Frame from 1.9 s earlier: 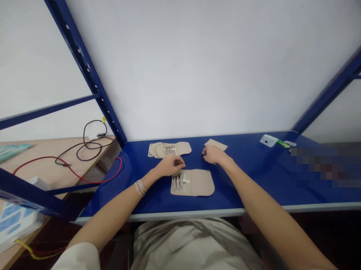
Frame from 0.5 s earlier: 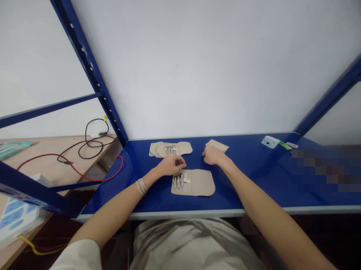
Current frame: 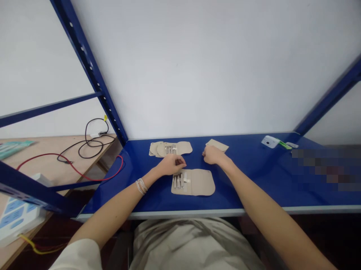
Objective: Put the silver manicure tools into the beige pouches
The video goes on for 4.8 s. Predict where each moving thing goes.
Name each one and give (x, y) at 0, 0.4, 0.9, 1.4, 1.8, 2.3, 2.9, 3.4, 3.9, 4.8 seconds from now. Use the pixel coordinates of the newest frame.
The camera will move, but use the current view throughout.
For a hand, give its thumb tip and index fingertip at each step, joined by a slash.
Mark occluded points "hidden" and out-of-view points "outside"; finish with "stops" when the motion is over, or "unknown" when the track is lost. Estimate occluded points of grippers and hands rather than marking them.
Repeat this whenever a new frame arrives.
flat silver nail file: (185, 178) (185, 178) (185, 178) (185, 178) (185, 178) (185, 178) (185, 176) (186, 170) (186, 164) (201, 158)
right hand: (208, 159)/(204, 158) (208, 160)/(203, 156) (207, 160)/(203, 154) (208, 159)/(204, 153) (200, 153)/(199, 150) (185, 176)/(184, 169) (186, 170)/(185, 167) (186, 165)/(186, 165) (184, 157)/(184, 154) (200, 154)/(199, 152)

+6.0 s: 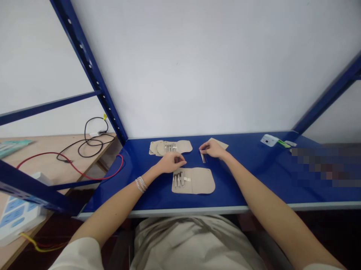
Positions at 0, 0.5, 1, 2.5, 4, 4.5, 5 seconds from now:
left hand: (186, 163)/(185, 163) (186, 163)/(184, 164) (186, 163)/(184, 164) (186, 163)/(185, 164) (178, 166)/(180, 167) (177, 169)/(179, 169) (179, 169)/(180, 165)
right hand: (201, 152)/(199, 150) (201, 152)/(199, 151) (201, 153)/(199, 151) (201, 153)/(199, 150) (181, 181)/(181, 173) (182, 180)/(181, 172) (182, 176)/(181, 169)

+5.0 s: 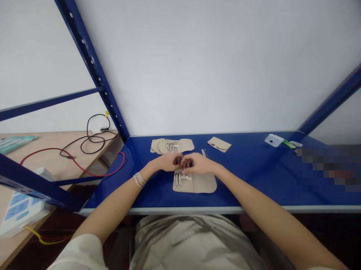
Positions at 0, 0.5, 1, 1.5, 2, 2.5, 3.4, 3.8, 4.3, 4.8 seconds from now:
silver nail clipper: (184, 175) (184, 173) (186, 171) (186, 169) (186, 167) (187, 159) (184, 151) (185, 148) stops
left hand: (180, 168)/(182, 164) (181, 168)/(183, 162) (181, 168)/(185, 161) (179, 167)/(186, 159) (179, 167)/(186, 159) (184, 167)/(185, 159) (185, 156)/(184, 156) (186, 154)/(185, 153) stops
right hand: (183, 175)/(182, 167) (183, 170)/(183, 164) (185, 167)/(183, 162) (186, 166)/(182, 162) (187, 166)/(182, 161) (187, 161)/(182, 154) (185, 156)/(185, 153) (184, 153)/(188, 150) stops

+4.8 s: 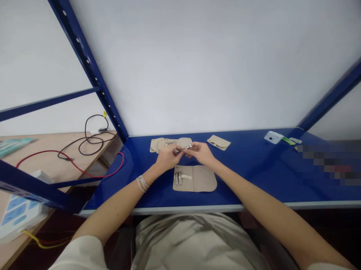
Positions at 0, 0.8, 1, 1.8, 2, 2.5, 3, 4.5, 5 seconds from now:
silver nail clipper: (187, 148) (199, 141) (199, 145) (201, 154) stops
right hand: (182, 152)/(186, 150) (197, 141)/(198, 140) (197, 144)/(198, 142) (198, 151)/(197, 149) (198, 151)/(198, 150) (198, 152)/(198, 150) (198, 152)/(197, 147) (201, 141)/(201, 140) (200, 148)/(200, 145)

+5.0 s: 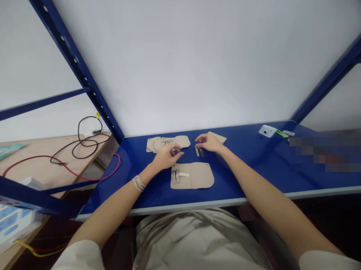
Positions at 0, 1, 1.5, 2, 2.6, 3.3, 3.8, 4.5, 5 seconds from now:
left hand: (183, 154)/(181, 150) (180, 154)/(179, 151) (178, 152)/(178, 150) (173, 164)/(175, 165) (175, 167)/(175, 166) stops
right hand: (196, 146)/(196, 142) (183, 154)/(184, 153) (178, 179)/(176, 171) (178, 179)/(176, 171) (177, 174)/(176, 167) (177, 177)/(176, 168) (177, 176)/(176, 168) (177, 174)/(175, 167) (177, 173)/(174, 166)

